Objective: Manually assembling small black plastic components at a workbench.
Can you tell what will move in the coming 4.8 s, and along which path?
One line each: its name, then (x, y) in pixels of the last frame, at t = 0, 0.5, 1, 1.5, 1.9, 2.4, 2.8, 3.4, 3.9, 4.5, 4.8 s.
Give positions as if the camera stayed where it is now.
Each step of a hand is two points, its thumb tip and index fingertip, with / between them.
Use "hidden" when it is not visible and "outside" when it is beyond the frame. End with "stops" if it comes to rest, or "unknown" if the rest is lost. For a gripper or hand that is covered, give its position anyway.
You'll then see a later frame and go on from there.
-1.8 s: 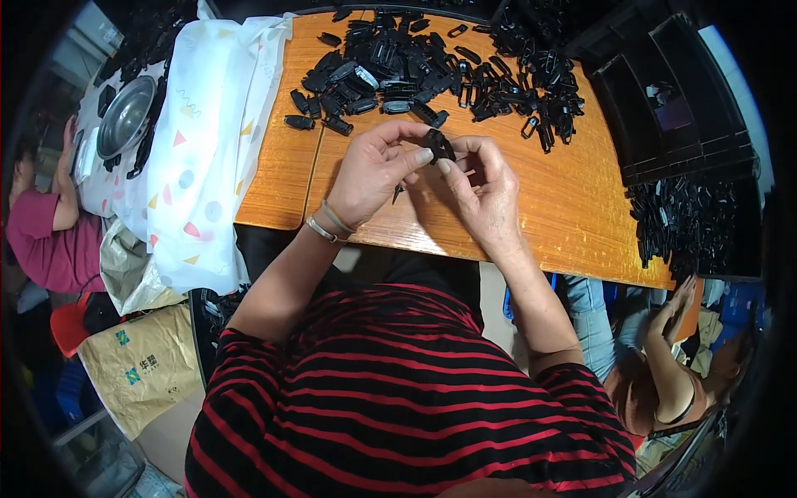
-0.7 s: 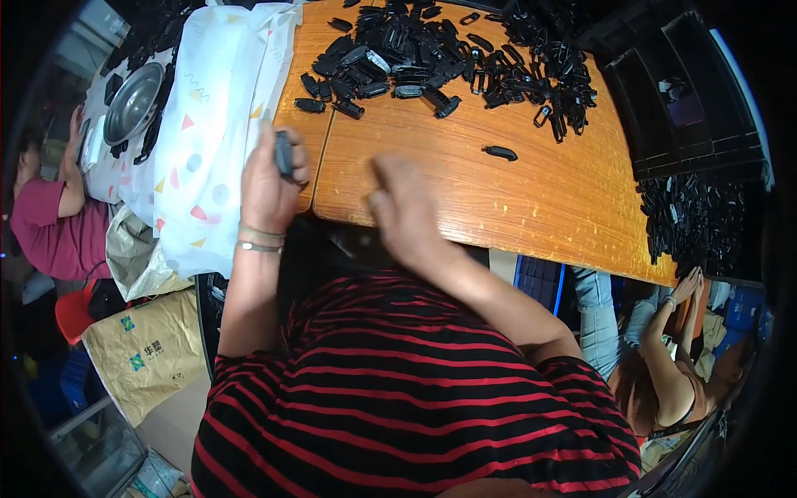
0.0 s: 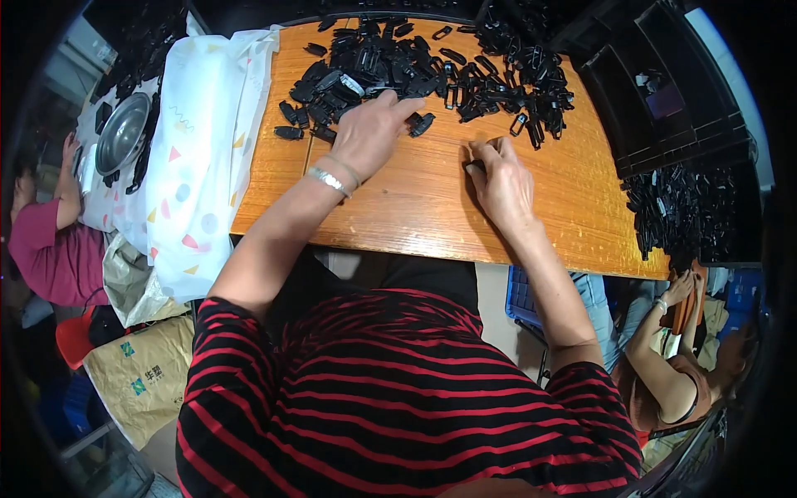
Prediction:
black plastic buckle body: (407, 126) (407, 132) (397, 147) (390, 176) (377, 203) hidden hidden hidden hidden hidden hidden
black plastic oval frame: (477, 163) (455, 152) (420, 147) hidden hidden hidden hidden hidden hidden hidden hidden
black plastic buckle body: (288, 132) (288, 132) (288, 132) (288, 132) (288, 132) (288, 132) (289, 135) (312, 149) (357, 160) (379, 187) (383, 178)
black plastic oval frame: hidden hidden hidden hidden hidden hidden hidden (417, 136) (376, 160) hidden hidden
left hand: (404, 124)/(412, 106) (415, 140)/(414, 126) (407, 155)/(411, 136) (400, 173)/(408, 164) (372, 175)/(390, 193) (223, 282)/(222, 280) (278, 149)/(278, 134) (329, 158)/(323, 148) (363, 171)/(362, 145) (370, 170)/(383, 176) (384, 150)/(394, 164)
right hand: (477, 163)/(477, 150) (450, 163)/(459, 153) (423, 160)/(428, 138) (402, 189)/(419, 157) (361, 216)/(377, 173) (461, 135)/(466, 123) (476, 132)/(476, 118) (423, 147)/(427, 128) (377, 171)/(383, 155) (363, 197)/(383, 173) (397, 175)/(405, 160)

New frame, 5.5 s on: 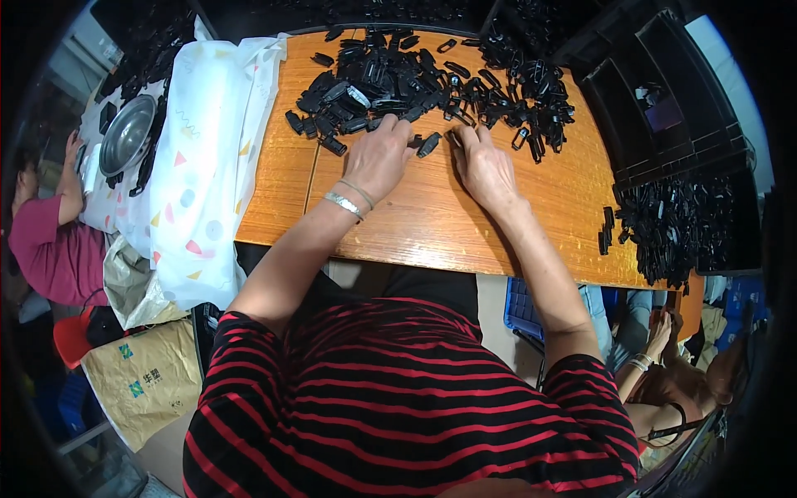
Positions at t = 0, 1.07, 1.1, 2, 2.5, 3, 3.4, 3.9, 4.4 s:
black plastic buckle body: (412, 142) (406, 171) (405, 170) (391, 187) (404, 195) hidden hidden hidden hidden
black plastic oval frame: (455, 139) (426, 168) (427, 168) hidden hidden hidden hidden hidden hidden
black plastic oval frame: hidden hidden hidden hidden hidden hidden (468, 145) (466, 146) (442, 151)
left hand: (408, 151)/(403, 138) (412, 174)/(419, 157) (414, 175)/(421, 157) (410, 188)/(416, 170) (403, 167)/(416, 187) (441, 146)/(426, 134) (428, 157)/(422, 147) (427, 155)/(426, 145) (424, 152)/(427, 138)
right hand: (459, 147)/(460, 131) (420, 178)/(420, 171) (421, 178)/(420, 171) (412, 196)/(420, 180) (394, 198)/(411, 179) (459, 119)/(467, 107) (484, 161)/(469, 148) (469, 151)/(478, 141) (440, 160)/(447, 143)

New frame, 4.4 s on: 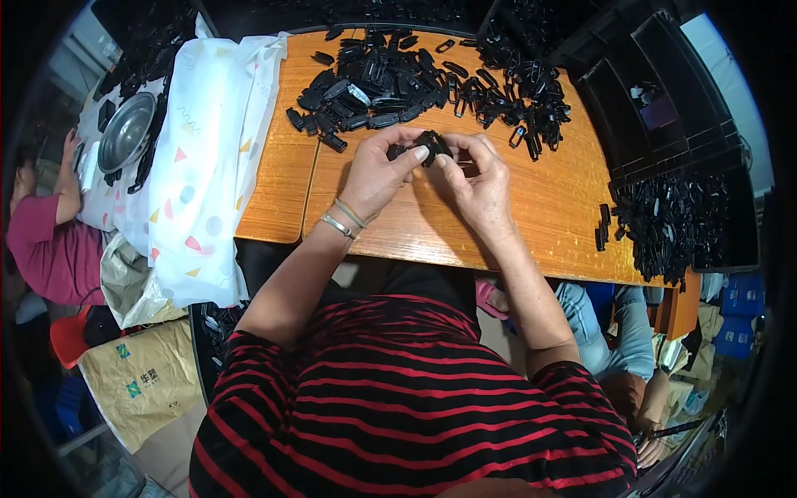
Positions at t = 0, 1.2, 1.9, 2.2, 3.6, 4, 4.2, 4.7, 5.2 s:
black plastic buckle body: (333, 142) (333, 142) (331, 141) (355, 160) (381, 184) (387, 188) (351, 171) hidden hidden
black plastic oval frame: hidden (456, 160) (428, 179) (397, 170) (397, 191) hidden hidden hidden hidden
black plastic buckle body: hidden hidden hidden (305, 126) (305, 126) (305, 126) (305, 126) (326, 149) (349, 174)
black plastic buckle body: hidden hidden hidden (293, 119) (293, 119) (293, 119) (293, 119) (301, 127) (310, 137)
black plastic buckle body: hidden hidden hidden hidden hidden hidden hidden (310, 122) (343, 138)
left hand: (424, 149)/(426, 136) (238, 270)/(237, 279) (330, 145)/(335, 131) (363, 168)/(353, 155) (384, 182)/(390, 166) (383, 165)/(397, 185) (351, 143)/(358, 162) (310, 129)/(306, 115) (339, 170)/(343, 159)
right hand: (439, 157)/(445, 140) (443, 167)/(453, 152) (438, 187)/(438, 171) (396, 181)/(406, 168) (386, 201)/(395, 178) (372, 205)/(391, 181) (405, 164)/(417, 150) (472, 102)/(460, 91) (489, 165)/(473, 153)

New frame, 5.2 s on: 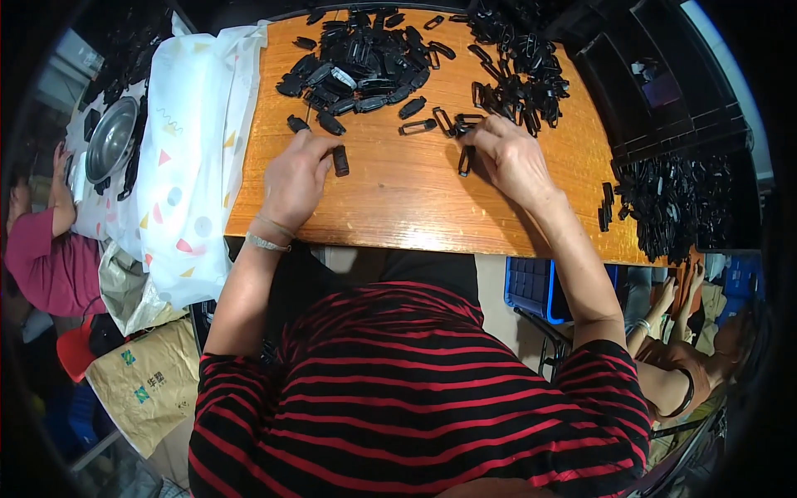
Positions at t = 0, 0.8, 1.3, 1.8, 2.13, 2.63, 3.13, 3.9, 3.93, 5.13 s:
black plastic buckle body: (340, 161) (370, 168) (392, 157) (384, 152) (379, 160) (394, 178) hidden hidden hidden hidden
black plastic oval frame: (466, 161) (436, 161) (405, 154) (413, 146) (400, 155) hidden hidden hidden hidden hidden
black plastic buckle body: (298, 124) (301, 126) (301, 126) (301, 126) (301, 126) (301, 126) (301, 126) (314, 124) (314, 124) (345, 140)
black plastic oval frame: (417, 127) (417, 127) (417, 127) (417, 127) (417, 127) (417, 127) (417, 127) (405, 159) stops
left hand: (330, 156)/(334, 145) (378, 179)/(370, 161) (387, 162)/(390, 152) (386, 154)/(388, 141) (387, 161)/(390, 147) (389, 165)/(401, 166) (282, 238)/(292, 249) (311, 114)/(293, 124) (314, 115)/(295, 124) (346, 149)/(347, 134)
right hand: (489, 146)/(471, 134) (436, 171)/(444, 159) (404, 160)/(413, 150) (414, 159)/(421, 148) (403, 165)/(410, 156) (380, 190)/(398, 153) (375, 196)/(374, 174) (414, 168)/(414, 155) (412, 171)/(412, 157) (407, 170)/(409, 152)

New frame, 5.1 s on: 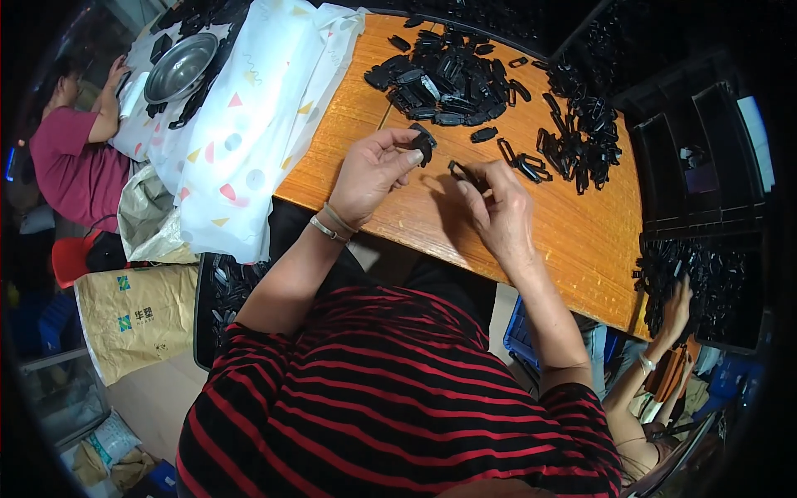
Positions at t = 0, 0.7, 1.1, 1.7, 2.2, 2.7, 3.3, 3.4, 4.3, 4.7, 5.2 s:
black plastic buckle body: (421, 143) (422, 170) (436, 190) hidden hidden hidden hidden hidden hidden hidden hidden
black plastic oval frame: (464, 176) (436, 183) hidden hidden hidden hidden hidden hidden hidden hidden hidden
black plastic buckle body: (417, 127) (417, 127) (417, 127) (421, 136) (438, 143) (440, 150) (441, 188) (438, 192) hidden hidden hidden
black plastic oval frame: (507, 152) (507, 152) (507, 152) (509, 151) (464, 155) (457, 156) hidden hidden hidden hidden hidden
black plastic buckle body: hidden hidden hidden hidden hidden hidden (452, 119) (452, 119) (453, 118) (457, 139) (450, 151)
black plastic oval frame: (528, 172) (528, 172) (528, 172) (528, 172) (528, 172) (528, 172) (528, 172) (528, 172) (509, 172) (501, 173) (494, 170)
left hand: (418, 151)/(421, 138) (424, 175)/(431, 163) (436, 167)/(443, 184) (432, 144)/(419, 135) (443, 155)/(440, 140) (442, 158)/(444, 142) (436, 166)/(449, 174) (434, 167)/(444, 185) (438, 131)/(443, 116) (447, 143)/(448, 133) (440, 154)/(441, 139)
right hand: (464, 188)/(471, 173) (427, 186)/(438, 169) (417, 200)/(437, 179) (507, 157)/(512, 149) (463, 166)/(467, 153) (456, 165)/(463, 152) (422, 196)/(443, 168) (416, 198)/(435, 171) (523, 175)/(529, 163) (508, 157)/(504, 156) (495, 179)/(506, 165)

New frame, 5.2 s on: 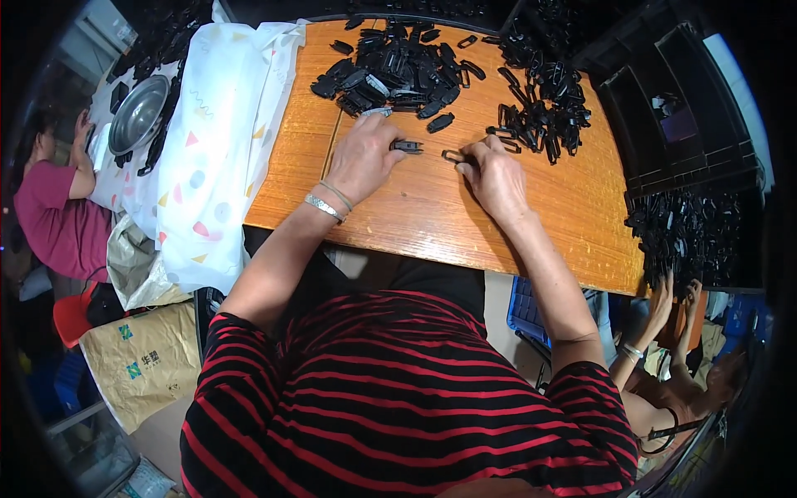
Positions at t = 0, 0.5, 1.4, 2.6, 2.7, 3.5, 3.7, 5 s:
black plastic buckle body: (406, 147) (412, 144) (408, 166) (468, 197) (467, 198) hidden hidden hidden
black plastic oval frame: (456, 157) (426, 145) (421, 178) hidden hidden hidden hidden hidden
black plastic buckle body: (440, 122) (440, 122) (440, 122) (440, 122) (440, 122) (444, 119) (445, 124) (444, 140)
black plastic oval frame: (507, 146) (507, 146) (507, 146) (507, 146) (507, 146) (500, 147) (499, 151) (465, 146)
left hand: (400, 151)/(397, 136) (412, 152)/(415, 136) (411, 173)/(414, 151) (481, 212)/(474, 189) (483, 213)/(473, 190) (449, 125)/(441, 112) (442, 123)/(434, 116) (446, 144)/(451, 133)
right hand: (461, 165)/(469, 149) (426, 158)/(430, 142) (412, 184)/(421, 167) (429, 205)/(443, 159) (427, 205)/(442, 161) (504, 152)/(506, 141) (502, 156)/(506, 148) (460, 160)/(468, 144)

